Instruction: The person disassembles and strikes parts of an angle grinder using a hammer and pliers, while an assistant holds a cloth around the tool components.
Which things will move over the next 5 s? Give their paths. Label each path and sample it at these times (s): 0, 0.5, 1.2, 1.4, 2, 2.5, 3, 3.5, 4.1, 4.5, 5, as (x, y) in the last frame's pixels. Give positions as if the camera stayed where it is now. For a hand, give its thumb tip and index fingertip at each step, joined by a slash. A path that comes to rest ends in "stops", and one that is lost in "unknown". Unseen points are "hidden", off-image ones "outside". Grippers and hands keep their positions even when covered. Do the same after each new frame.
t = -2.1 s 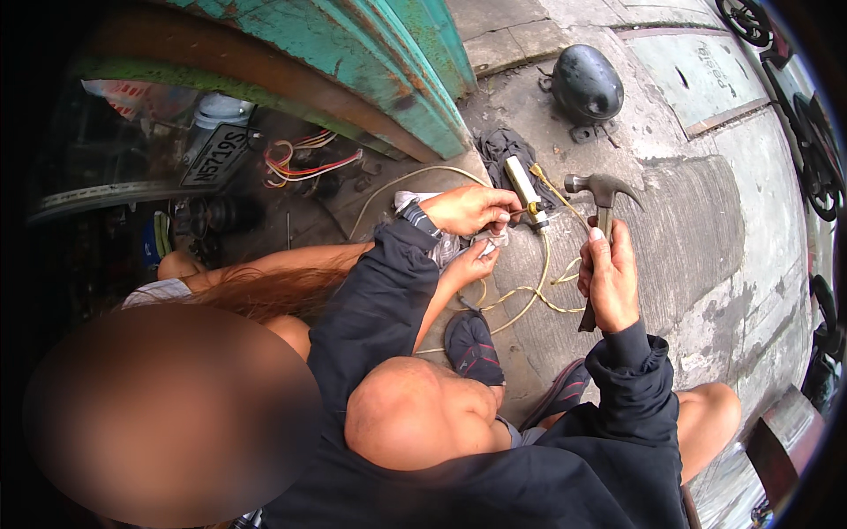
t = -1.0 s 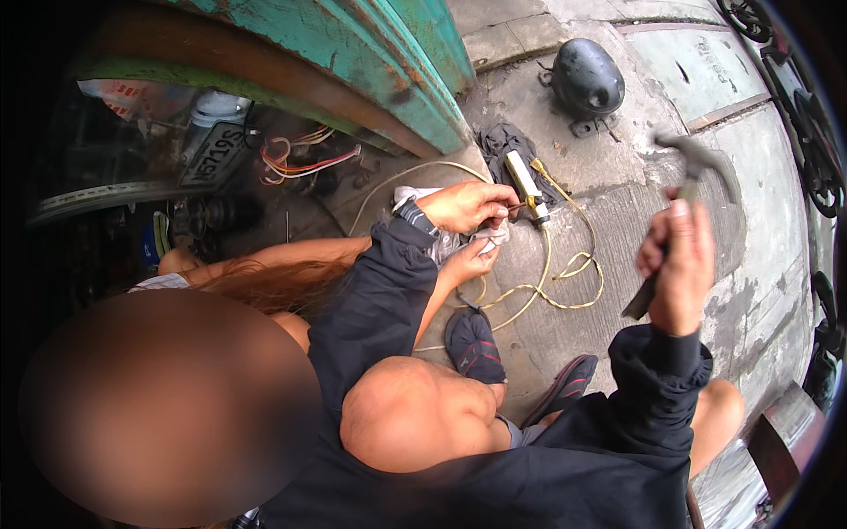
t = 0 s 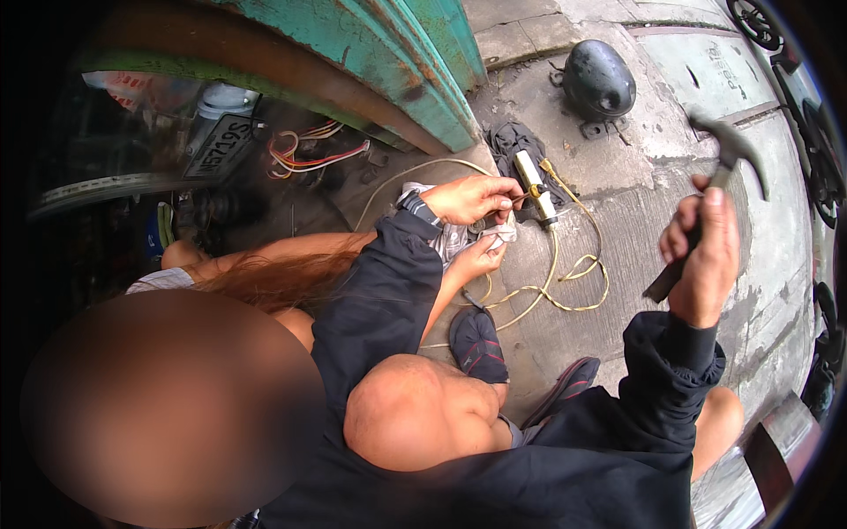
claw hammer: (716, 184) (687, 208) (588, 230) (693, 190) (591, 210) (640, 196) (627, 206) (727, 170) (650, 202) (667, 200) (625, 192)
screwdriver with yellow and black handle: (523, 196) (526, 193) (533, 218) (519, 187) (529, 199) (531, 203) (524, 192) (519, 196) (528, 198) (533, 194) (522, 189)
right hand: (711, 187)/(688, 178) (679, 211)/(667, 214) (614, 226)/(608, 235) (685, 192)/(675, 200) (587, 217)/(577, 232) (631, 204)/(626, 216) (627, 215)/(613, 227) (728, 170)/(703, 176) (646, 207)/(631, 218) (694, 221)/(680, 227) (617, 198)/(609, 211)

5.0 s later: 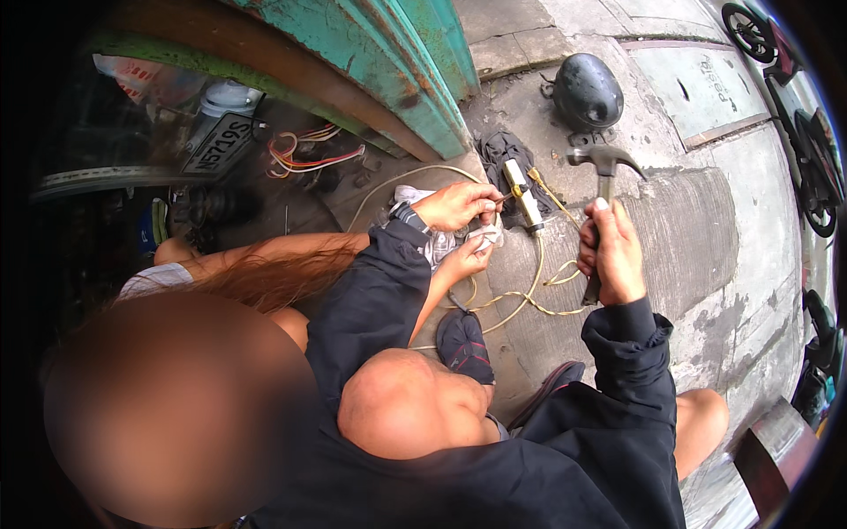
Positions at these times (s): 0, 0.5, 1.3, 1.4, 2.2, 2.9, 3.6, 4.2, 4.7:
claw hammer: (605, 197) (570, 192) (560, 193) (567, 192) (598, 233) (598, 227) (600, 224) (608, 225) (565, 243)
screwdriver with yellow and black handle: (507, 196) (507, 188) (498, 186) (491, 192) (474, 172) (452, 211) (502, 197) (500, 199) (504, 209)
left hand: (488, 206)/(496, 206) (492, 207)/(498, 208) (484, 205)/(490, 207) (483, 203)/(489, 204) (465, 192)/(469, 185) (442, 222)/(437, 214) (483, 205)/(496, 198) (486, 214)/(493, 213) (487, 220)/(493, 220)
right hand: (597, 203)/(590, 216) (638, 168)/(632, 181) (681, 146)/(667, 154) (655, 150)/(646, 163) (593, 235)/(585, 244) (594, 230)/(585, 238) (597, 227)/(586, 236) (606, 229)/(590, 240) (566, 250)/(553, 262)

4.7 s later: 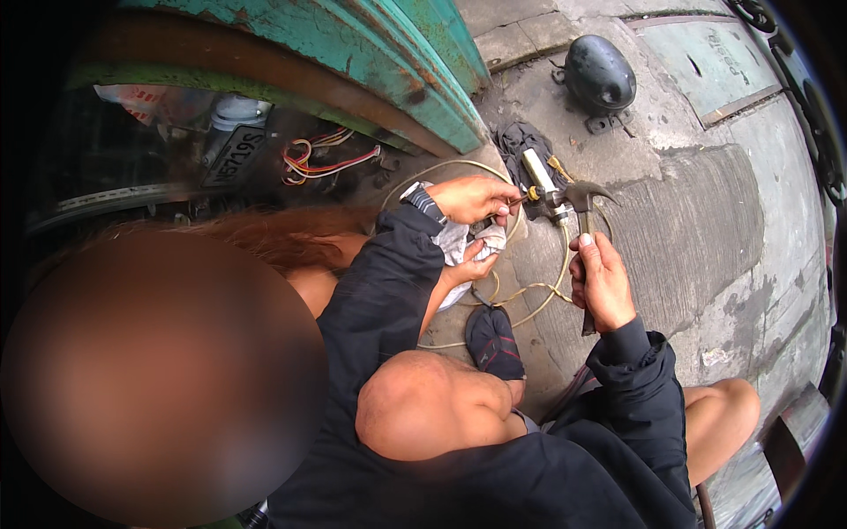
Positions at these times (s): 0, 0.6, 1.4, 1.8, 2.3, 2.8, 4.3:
claw hammer: (586, 230) (689, 200) (614, 186) (543, 225) (628, 163) (578, 192) (605, 155)
screwdriver with yellow and black handle: (523, 198) (517, 200) (517, 194) (512, 193) (511, 190) (512, 189) (493, 178)
left hand: (507, 211)/(513, 211) (501, 212)/(505, 213) (498, 210)/(502, 212) (498, 206)/(503, 209) (497, 206)/(502, 209) (499, 204)/(505, 207) (487, 197)/(493, 195)
right hand: (588, 237)/(576, 250) (682, 209)/(667, 218) (608, 199)/(600, 210) (556, 220)/(557, 236) (629, 171)/(613, 181) (626, 172)/(619, 183) (609, 161)/(594, 179)

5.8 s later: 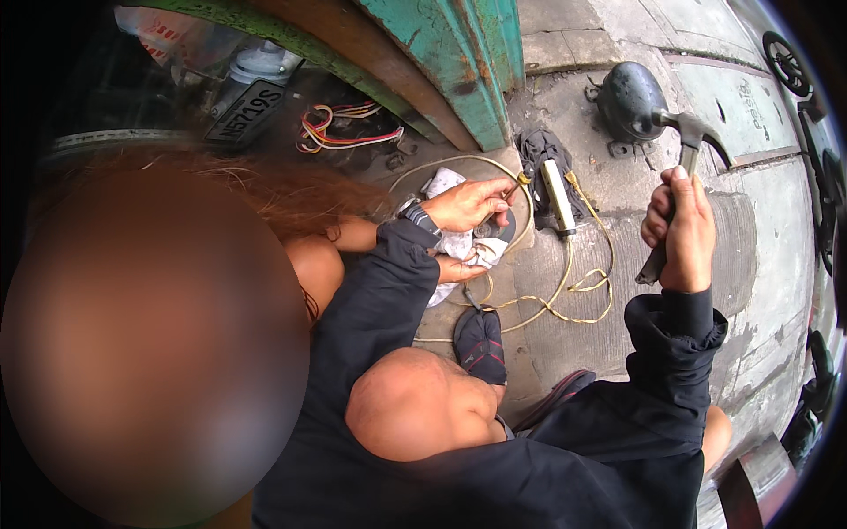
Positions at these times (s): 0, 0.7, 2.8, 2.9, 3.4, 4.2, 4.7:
claw hammer: (686, 165) (581, 181) (578, 181) (638, 127) (615, 119) (641, 245) (593, 288)
screwdriver with yellow and black handle: (515, 186) (526, 190) (505, 176) (509, 179) (507, 183) (532, 202) (532, 218)
left hand: (502, 206)/(505, 208) (508, 207)/(512, 207) (502, 197)/(504, 196) (499, 203)/(499, 203) (498, 205)/(499, 204) (516, 215)/(523, 216) (517, 227)/(521, 228)
right hand: (675, 171)/(660, 180) (594, 172)/(593, 191) (592, 154)/(596, 161) (623, 143)/(618, 155) (605, 131)/(600, 145) (636, 250)/(623, 252) (593, 296)/(580, 288)

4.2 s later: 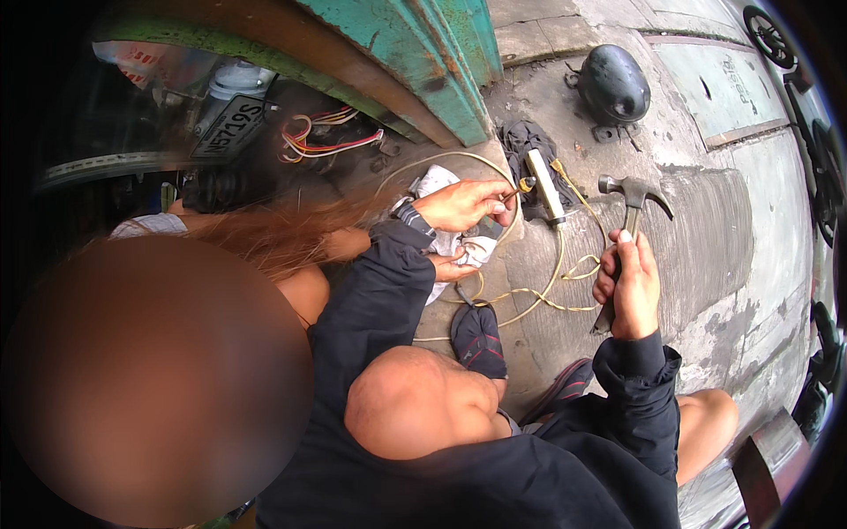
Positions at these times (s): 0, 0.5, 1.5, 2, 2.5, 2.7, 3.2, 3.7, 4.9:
claw hammer: (630, 226) (584, 273) (640, 247) (565, 259) (527, 276) (637, 243) (593, 264) (528, 292) (636, 249)
screwdriver with yellow and black handle: (516, 192) (518, 208) (513, 203) (513, 203) (522, 224) (512, 212) (517, 216) (523, 228) (503, 212)
left hand: (502, 206)/(509, 206) (503, 218)/(507, 219) (497, 217)/(509, 212) (499, 217)/(508, 215) (502, 225)/(516, 225) (495, 220)/(507, 219) (499, 224)/(509, 221) (503, 230)/(517, 228) (486, 222)/(496, 223)
right hand: (625, 232)/(612, 235) (585, 281)/(571, 275) (636, 253)/(618, 251) (559, 263)/(556, 271) (531, 289)/(536, 290) (628, 251)/(617, 259) (579, 268)/(580, 269) (526, 305)/(535, 308) (625, 253)/(612, 263)

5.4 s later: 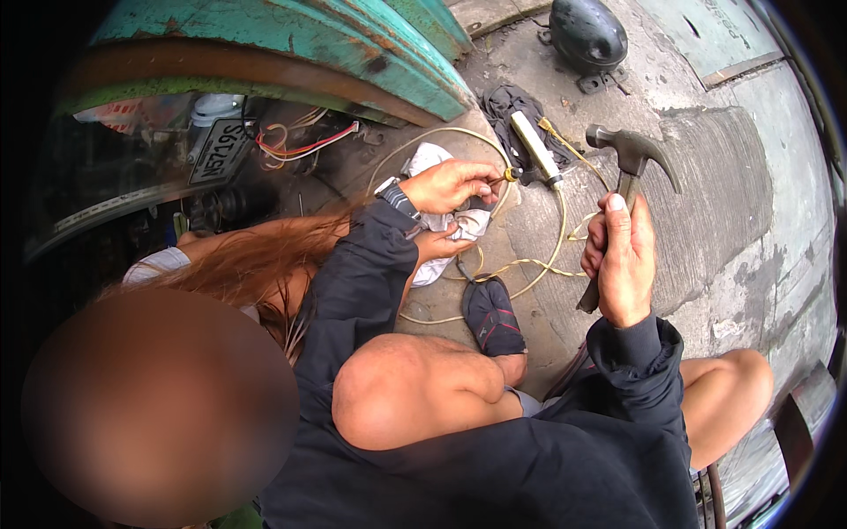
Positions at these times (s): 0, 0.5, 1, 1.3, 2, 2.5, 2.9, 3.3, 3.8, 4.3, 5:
claw hammer: (625, 193) (636, 177) (624, 188) (727, 158) (573, 172) (575, 118) (532, 107) (520, 72) (540, 62) (500, 135) (492, 103)
screwdriver with yellow and black handle: (499, 180) (496, 177) (501, 177) (493, 177) (495, 170) (480, 158) (466, 147) (472, 147) (474, 145) (466, 144) (455, 145)
left hand: (488, 190)/(497, 187) (482, 189)/(492, 188) (487, 187)/(496, 184) (481, 186)/(491, 183) (484, 186)/(494, 185) (473, 172)/(481, 169) (468, 163)/(476, 163) (470, 167)/(478, 164) (473, 168)/(482, 166) (469, 162)/(477, 162) (463, 168)/(469, 166)
right hand: (617, 197)/(605, 209) (628, 183)/(619, 199) (616, 189)/(607, 190) (729, 146)/(706, 149) (562, 178)/(561, 191) (567, 121)/(566, 136) (524, 114)/(526, 131) (511, 75)/(515, 94) (520, 62)/(521, 72) (496, 142)/(507, 155) (484, 113)/(491, 128)

